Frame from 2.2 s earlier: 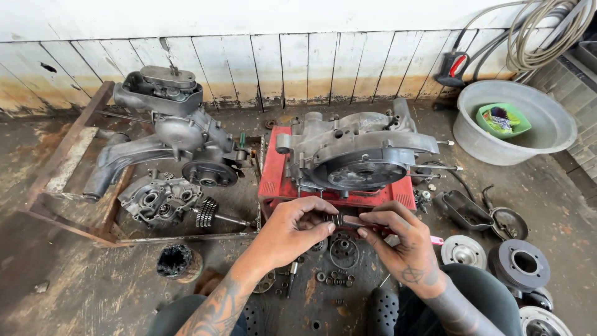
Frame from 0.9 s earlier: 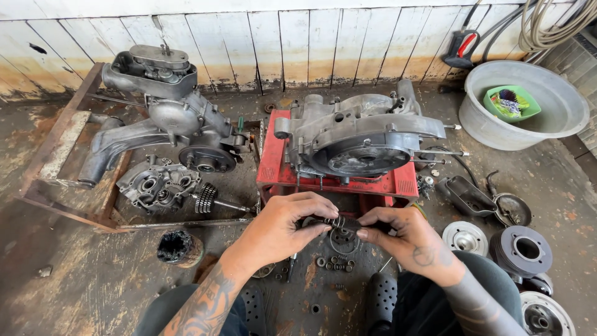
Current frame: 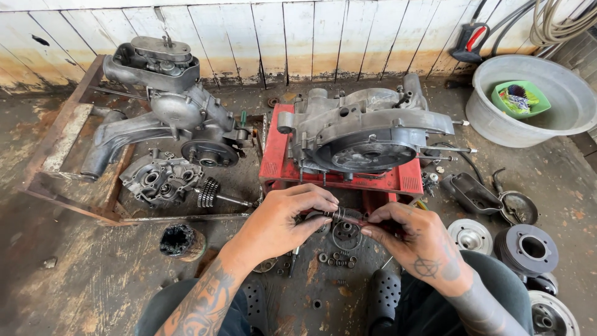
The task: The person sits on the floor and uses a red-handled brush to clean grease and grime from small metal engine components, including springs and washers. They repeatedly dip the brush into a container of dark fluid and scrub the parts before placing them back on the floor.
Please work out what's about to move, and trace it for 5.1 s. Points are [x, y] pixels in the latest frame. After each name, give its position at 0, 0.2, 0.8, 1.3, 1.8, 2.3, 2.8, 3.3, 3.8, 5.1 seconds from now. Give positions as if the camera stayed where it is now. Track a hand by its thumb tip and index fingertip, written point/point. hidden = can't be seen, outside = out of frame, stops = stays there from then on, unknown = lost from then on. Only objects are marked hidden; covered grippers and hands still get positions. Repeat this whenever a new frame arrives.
red-handled toothbrush: [375, 227] [373, 225] [389, 253] [379, 212] [377, 227] [370, 225] [372, 229] [371, 226] [366, 248] [363, 218]
small metal coil spring: [334, 214] [334, 213] [339, 227] [322, 202] [327, 210] [322, 205] [323, 198] [326, 200] [333, 203] [318, 192]
left hand: [324, 223]/[332, 212] [327, 224]/[334, 212] [331, 231]/[336, 225] [319, 212]/[321, 195] [320, 219]/[324, 200] [315, 215]/[320, 195] [328, 214]/[326, 184] [335, 217]/[328, 186] [335, 219]/[339, 189] [322, 208]/[321, 177]
right hand: [368, 234]/[374, 226] [371, 232]/[373, 229] [367, 227]/[371, 249] [375, 222]/[381, 212] [384, 232]/[376, 248] [377, 237]/[381, 237] [370, 242]/[380, 229] [372, 239]/[379, 231] [367, 239]/[365, 256] [368, 233]/[375, 223]

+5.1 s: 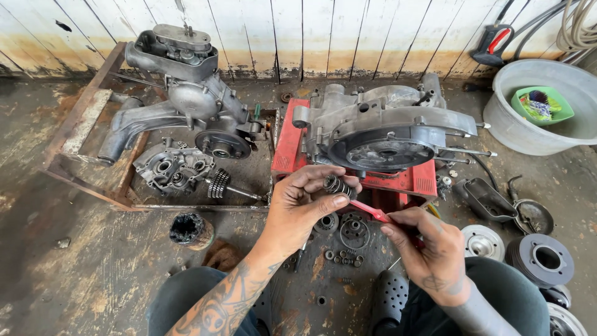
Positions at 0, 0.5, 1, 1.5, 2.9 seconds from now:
red-handled toothbrush: [381, 216] [383, 219] [373, 237] [364, 215] [353, 201]
small metal coil spring: [339, 187] [339, 187] [343, 188] [327, 176] [364, 208]
left hand: [342, 203]/[342, 172] [344, 202]/[348, 174] [347, 207]/[355, 179] [337, 194]/[338, 165] [364, 223]/[371, 196]
right hand: [385, 231]/[393, 221] [393, 232]/[394, 223] [384, 235]/[384, 259] [374, 227]/[372, 224] [382, 213]/[370, 223]

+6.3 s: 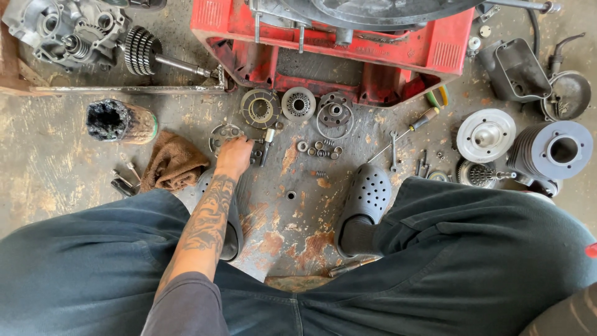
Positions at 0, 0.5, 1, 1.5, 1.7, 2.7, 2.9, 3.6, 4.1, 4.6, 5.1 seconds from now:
red-handled toothbrush: hidden hidden outside outside outside [367, 161] [350, 172] [373, 181] [319, 180] [313, 177] [356, 148]
small metal coil spring: [319, 174] [319, 174] [319, 174] hidden hidden [200, 125] [195, 141] [223, 155] [235, 160] [246, 179] [221, 139]
left hand: [244, 154]/[250, 143] [248, 157]/[251, 144] [277, 154]/[278, 140] [313, 174]/[314, 173] [315, 167]/[311, 167] [206, 164]/[202, 91] [197, 183]/[185, 119] [216, 189]/[213, 158] [222, 195]/[223, 147] [233, 205]/[236, 172] [208, 178]/[196, 126]

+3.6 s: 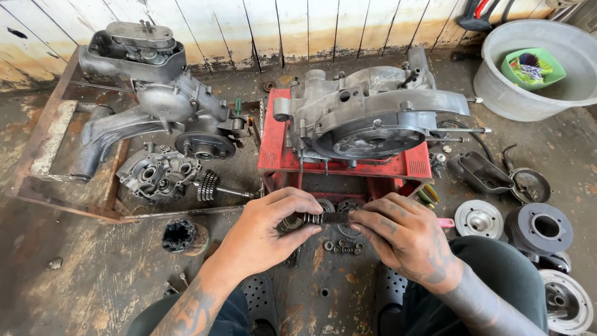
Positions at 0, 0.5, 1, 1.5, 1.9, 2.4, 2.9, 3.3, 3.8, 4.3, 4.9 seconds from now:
red-handled toothbrush: [382, 220] [358, 226] [353, 232] [372, 212] [374, 213] [374, 223] [368, 227] [363, 235] [369, 232] [367, 232] [358, 237]
small metal coil spring: [313, 218] [318, 220] [322, 230] [311, 212] [311, 211] [311, 223] [306, 226] [305, 228] [308, 230] stops
left hand: [314, 231]/[317, 214] [316, 235]/[320, 210] [321, 240]/[326, 220] [311, 226]/[310, 203] [306, 226]/[308, 201] [308, 238]/[310, 217] [303, 239]/[307, 213] [304, 240]/[305, 219] [305, 241]/[309, 220] [306, 243]/[309, 222] [307, 243]/[316, 217]
right hand: [359, 227]/[354, 214] [363, 237]/[360, 222] [364, 233]/[355, 248] [382, 227]/[381, 212] [381, 226]/[381, 208] [380, 234]/[386, 223] [372, 239]/[374, 222] [370, 251]/[371, 227] [374, 245]/[377, 229] [375, 242]/[379, 235] [374, 251]/[370, 234]

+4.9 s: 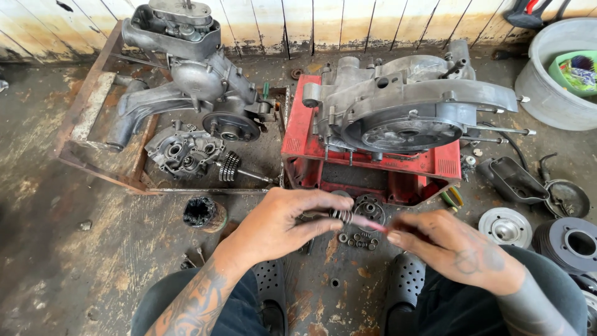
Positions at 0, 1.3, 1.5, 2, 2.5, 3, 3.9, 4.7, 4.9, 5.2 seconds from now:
red-handled toothbrush: [384, 230] [397, 219] [396, 218] [395, 225] [393, 228] [394, 223] [393, 232] [394, 234] [397, 227] [391, 228]
small metal coil spring: [341, 216] [342, 205] [341, 204] [343, 207] [341, 208] [341, 208] [343, 214] [340, 210] [337, 204] [338, 201]
left hand: [335, 228]/[346, 203] [331, 219]/[338, 195] [330, 216]/[335, 193] [331, 216]/[337, 194] [330, 218]/[335, 198] [329, 220]/[334, 198] [334, 228]/[336, 207] [345, 231]/[349, 205] [342, 223]/[347, 196] [341, 219]/[349, 193]
right hand: [400, 246]/[397, 229] [406, 237]/[411, 219] [403, 229]/[410, 221] [398, 239]/[406, 231] [396, 245]/[401, 228] [400, 234]/[405, 223] [403, 246]/[403, 239] [396, 251]/[401, 235] [400, 244]/[411, 234] [399, 244]/[404, 239]

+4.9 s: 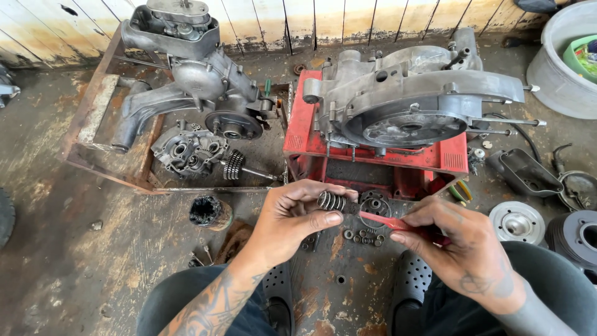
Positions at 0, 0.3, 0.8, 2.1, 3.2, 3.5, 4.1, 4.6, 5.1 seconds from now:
red-handled toothbrush: [396, 223] [390, 224] [381, 241] [373, 219] [372, 227] [375, 217] [371, 225] [381, 213] [367, 236]
small metal coil spring: [332, 202] [333, 198] [332, 199] [314, 188] [317, 200] [316, 197] [317, 194] [323, 190] [318, 196]
left hand: [338, 220]/[342, 193] [336, 217]/[344, 190] [333, 216]/[339, 195] [318, 205]/[320, 176] [322, 217]/[330, 191] [329, 216]/[325, 190] [329, 209]/[327, 187] [327, 205]/[334, 178] [322, 209]/[330, 188]
right hand: [399, 240]/[410, 230] [398, 240]/[403, 235] [387, 241]/[386, 266] [387, 241]/[385, 225] [387, 239]/[386, 248] [383, 236]/[393, 222] [390, 229]/[388, 247] [389, 233]/[400, 219] [381, 237]/[379, 262]

